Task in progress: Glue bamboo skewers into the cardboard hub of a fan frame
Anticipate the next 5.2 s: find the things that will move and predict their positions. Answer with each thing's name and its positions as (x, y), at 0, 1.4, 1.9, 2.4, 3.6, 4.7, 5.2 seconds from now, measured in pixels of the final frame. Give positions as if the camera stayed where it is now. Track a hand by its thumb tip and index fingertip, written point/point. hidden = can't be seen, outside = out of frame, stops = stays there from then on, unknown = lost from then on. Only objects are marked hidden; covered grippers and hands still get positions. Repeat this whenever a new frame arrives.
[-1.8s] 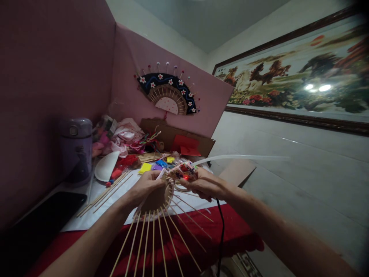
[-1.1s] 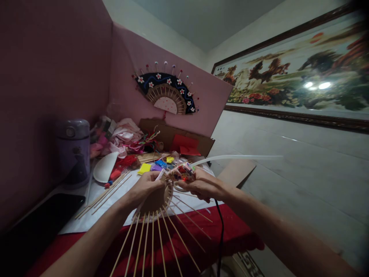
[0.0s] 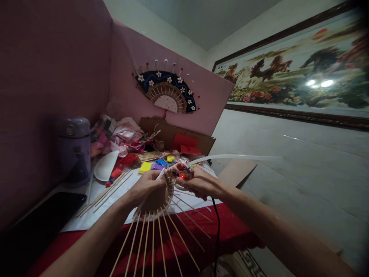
fan frame of cardboard hub and bamboo skewers: (157, 198) (157, 199) (157, 199) (157, 199) (157, 199) (156, 196) (149, 181)
floral-patterned hot glue gun: (183, 171) (182, 170) (182, 169) (181, 169) (182, 169) (190, 169) (207, 184)
left hand: (169, 181)/(172, 183) (171, 180)/(173, 183) (170, 181)/(172, 184) (170, 180)/(172, 184) (170, 182)/(173, 183) (167, 180)/(167, 182) (155, 167)/(153, 168)
right hand: (176, 179)/(190, 187) (174, 178)/(188, 185) (173, 177)/(188, 185) (174, 178)/(187, 185) (174, 177)/(189, 186) (184, 176)/(193, 185) unknown

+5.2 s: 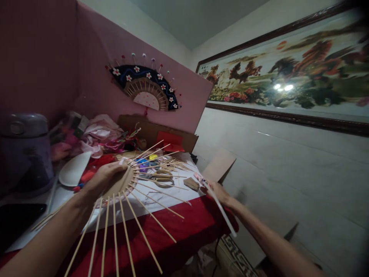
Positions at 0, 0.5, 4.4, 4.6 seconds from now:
fan frame of cardboard hub and bamboo skewers: (123, 182) (120, 183) (120, 194) (120, 194)
floral-patterned hot glue gun: (185, 180) (197, 188) (193, 187) (193, 187)
left hand: (130, 168)/(128, 168) (132, 167)/(130, 166) (134, 176)/(140, 174) (134, 176)/(138, 175)

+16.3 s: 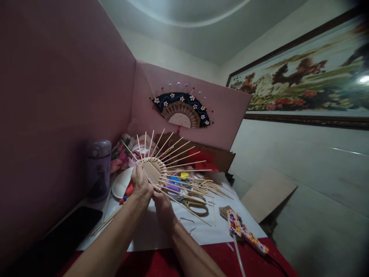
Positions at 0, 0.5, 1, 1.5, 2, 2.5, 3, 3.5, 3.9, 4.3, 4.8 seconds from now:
fan frame of cardboard hub and bamboo skewers: (155, 179) (163, 175) (168, 178) (167, 179) (167, 179) (169, 180) (171, 179) (174, 178) (177, 178) (183, 177) (185, 178)

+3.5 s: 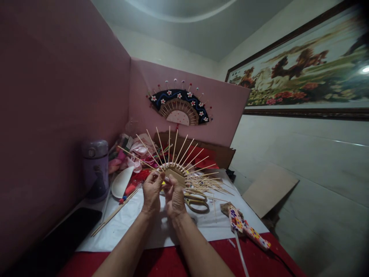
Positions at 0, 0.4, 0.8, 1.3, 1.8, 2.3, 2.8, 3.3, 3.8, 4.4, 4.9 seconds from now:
fan frame of cardboard hub and bamboo skewers: (173, 176) (175, 176) (182, 174) (184, 176) (182, 176) (181, 175) (180, 176) (177, 177) (180, 177) (184, 178) (187, 177)
left hand: (165, 173)/(163, 175) (168, 174)/(165, 168) (155, 170)/(152, 175) (154, 169)/(156, 176) (163, 176)/(160, 173) (156, 172)/(158, 180) (157, 182)/(156, 172) (159, 173)/(157, 171) (163, 176)/(159, 173) (163, 182)/(161, 171) (168, 175)/(167, 177)
right hand: (171, 176)/(170, 173) (173, 176)/(174, 173) (180, 174)/(181, 173) (181, 174)/(182, 174) (180, 175)/(180, 175) (178, 175)/(178, 177) (177, 177)/(179, 178) (176, 179)/(177, 180) (172, 177)/(171, 177) (171, 177)/(174, 175) (174, 175)/(178, 172)

